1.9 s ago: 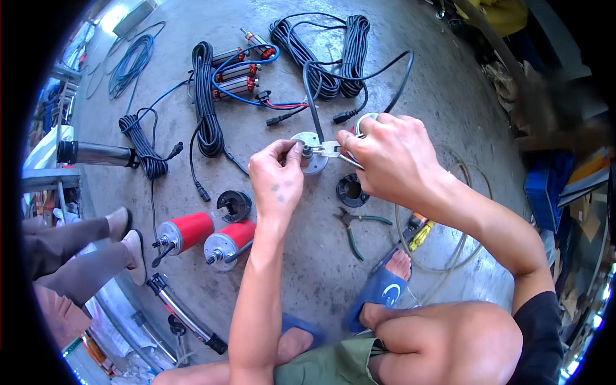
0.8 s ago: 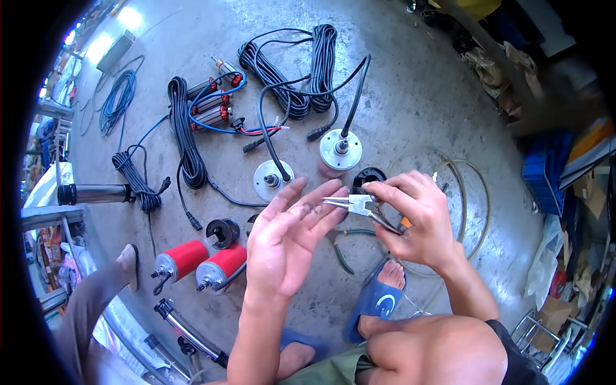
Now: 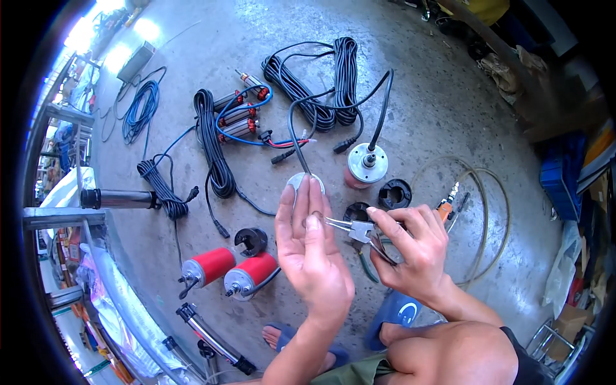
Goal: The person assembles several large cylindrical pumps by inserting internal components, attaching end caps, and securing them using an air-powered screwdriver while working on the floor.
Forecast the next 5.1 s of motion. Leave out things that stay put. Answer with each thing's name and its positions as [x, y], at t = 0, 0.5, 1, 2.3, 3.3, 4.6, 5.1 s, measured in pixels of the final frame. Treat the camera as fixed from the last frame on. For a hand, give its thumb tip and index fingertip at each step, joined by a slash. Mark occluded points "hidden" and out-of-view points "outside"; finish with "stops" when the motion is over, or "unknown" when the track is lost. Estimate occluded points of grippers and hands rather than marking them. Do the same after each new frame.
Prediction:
silver snap-ring pliers: [363, 232] [354, 234] [348, 236] [311, 232] [242, 286] [237, 267] [219, 301]
small snap ring: [318, 218] [308, 221] [303, 223] [260, 222] hidden hidden hidden
left hand: [314, 217]/[291, 186] [307, 221]/[283, 192] [298, 225]/[269, 199] [252, 228]/[221, 204] [231, 285]/[241, 278] [204, 310]/[208, 290] [185, 304]/[178, 279]
right hand: [381, 244]/[373, 212] [371, 249]/[366, 211] [365, 254]/[360, 213] [334, 250]/[320, 209] [258, 280]/[241, 272] [259, 288]/[239, 260] [250, 303]/[210, 283]

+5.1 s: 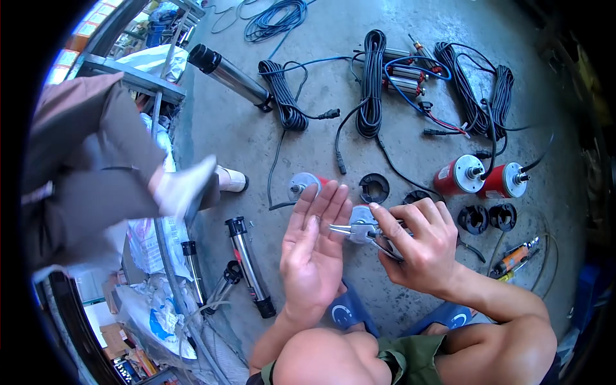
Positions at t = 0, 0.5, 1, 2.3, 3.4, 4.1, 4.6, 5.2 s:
silver snap-ring pliers: [362, 232] [352, 233] [352, 224] [358, 200] [306, 183] [329, 161] [316, 154] [325, 156]
left hand: [313, 217]/[317, 185] [305, 218]/[304, 183] [311, 212]/[313, 181] [326, 203]/[332, 196] [298, 185]/[304, 180] [294, 193]/[299, 181] [290, 177]/[290, 184] [295, 187]/[294, 186]
right hand: [389, 248]/[378, 207] [378, 246]/[366, 206] [383, 237]/[366, 201] [391, 190]/[356, 174] [340, 185]/[327, 167] [357, 173]/[343, 144] [310, 174]/[310, 188] [314, 168]/[314, 177]

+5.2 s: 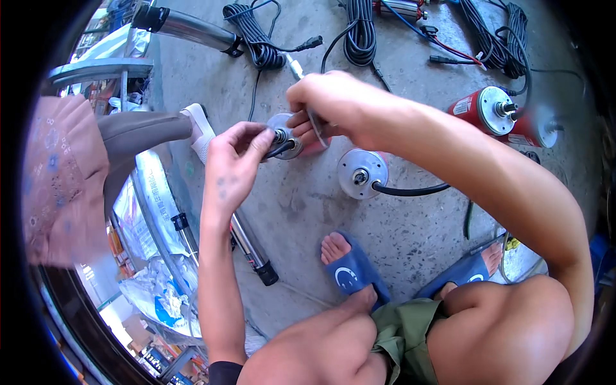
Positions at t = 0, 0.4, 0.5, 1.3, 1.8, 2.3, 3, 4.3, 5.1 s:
silver snap-ring pliers: [302, 85] [428, 66] [514, 118] [420, 225] [429, 225] stops
red pump motor: [294, 138] [301, 136] [301, 137] [298, 136] [298, 136] [299, 134] [304, 145] [309, 155] [309, 155]
red pump motor: [364, 172] [364, 172] [364, 172] [364, 172] [377, 173] [379, 172] [379, 172] [394, 161] [380, 166]
red pump motor: [483, 112] [483, 112] [483, 112] [483, 112] [483, 112] [491, 119] stops
red pump motor: [532, 128] [532, 128] [532, 128] [532, 128] [532, 128] [532, 128] [532, 128] [537, 128] [552, 131]
left hand: [271, 133]/[270, 132] [262, 145]/[264, 137] [260, 147]/[257, 144] [360, 201]/[352, 138] [394, 184]/[333, 165] [312, 116]/[269, 137] [316, 149]/[275, 134] [413, 186]/[380, 113] outside/[166, 5]
right hand: [290, 104]/[292, 116] [437, 96]/[408, 105] [530, 181]/[492, 171] [428, 236]/[439, 232] [481, 147]/[507, 130] [490, 142]/[492, 91] [489, 125]/[514, 84] [534, 134]/[566, 129] unknown

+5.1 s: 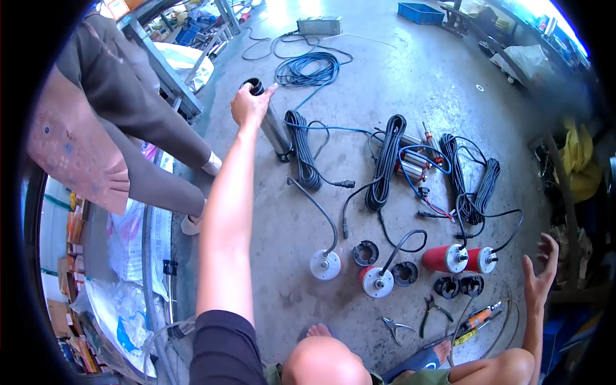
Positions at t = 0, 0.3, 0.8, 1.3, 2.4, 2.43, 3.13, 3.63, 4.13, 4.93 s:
red pump motor: [324, 267] [324, 267] [324, 267] [342, 259] [337, 257] [337, 256] [331, 256] [323, 258] stops
large steel pump tube with black ends: [270, 125] [246, 131] [176, 227] [379, 272] [355, 242] [350, 242] [298, 250] [305, 258] [308, 244] [308, 244]
steel pump tube with black ends: [231, 304] [231, 304] [231, 304] [231, 304] [231, 304] [231, 304] [231, 304] [231, 304] [231, 304] [259, 318]
left hand: [275, 87]/[256, 88] [229, 98]/[216, 103] unknown
right hand: [523, 257]/[543, 235] [443, 246]/[451, 199] [122, 204]/[157, 116] [358, 304]/[430, 181] [294, 249]/[373, 173] [289, 250]/[362, 173] [279, 273]/[296, 189] [404, 191]/[399, 188] [418, 251]/[423, 243] [299, 362]/[276, 330]

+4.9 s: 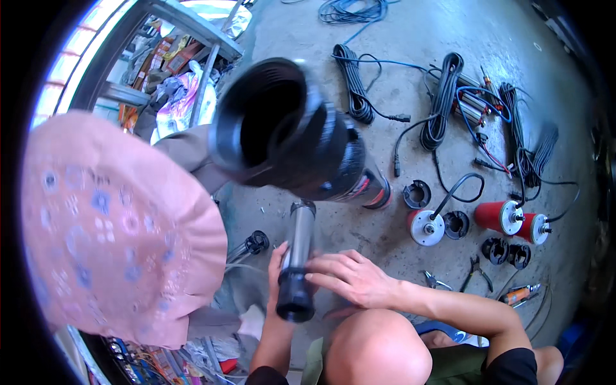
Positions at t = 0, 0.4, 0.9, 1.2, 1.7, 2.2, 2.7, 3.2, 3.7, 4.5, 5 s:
steel pump tube with black ends: [298, 255] [331, 262] [490, 264] [520, 278] [463, 245] [427, 260] [443, 247] stops
left hand: [281, 244]/[311, 249] [312, 251]/[324, 256] [378, 253]/[386, 228] [438, 246]/[420, 202] [441, 237]/[419, 208] [439, 236]/[419, 214] [442, 242]/[422, 210] [441, 241]/[420, 211] [426, 253]/[400, 223] [289, 259]/[281, 257] [279, 246]/[275, 250]
right hand: [332, 309]/[313, 269] [358, 290]/[376, 242] unknown

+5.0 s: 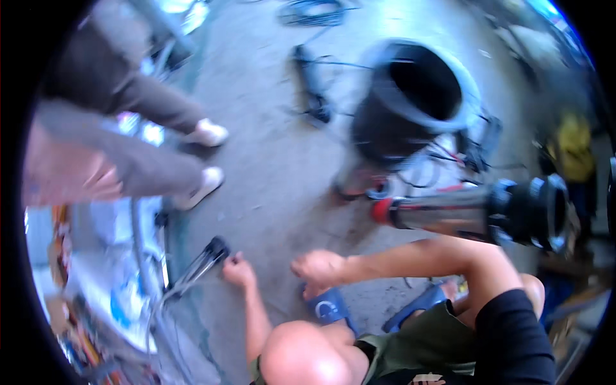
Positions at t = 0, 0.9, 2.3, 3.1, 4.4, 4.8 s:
steel pump tube with black ends: [197, 269] [197, 269] [195, 275] [205, 286] [556, 226] [551, 202]
left hand: [238, 254]/[234, 259] [397, 239]/[403, 236] [189, 261]/[198, 272] [234, 273]/[208, 268] [461, 227]/[450, 188] [470, 214]/[468, 183]
right hand: [305, 277]/[303, 270] [414, 201]/[405, 199] [396, 284]/[397, 280] [380, 285]/[375, 276] [588, 250]/[598, 220] [574, 202]/[582, 178]

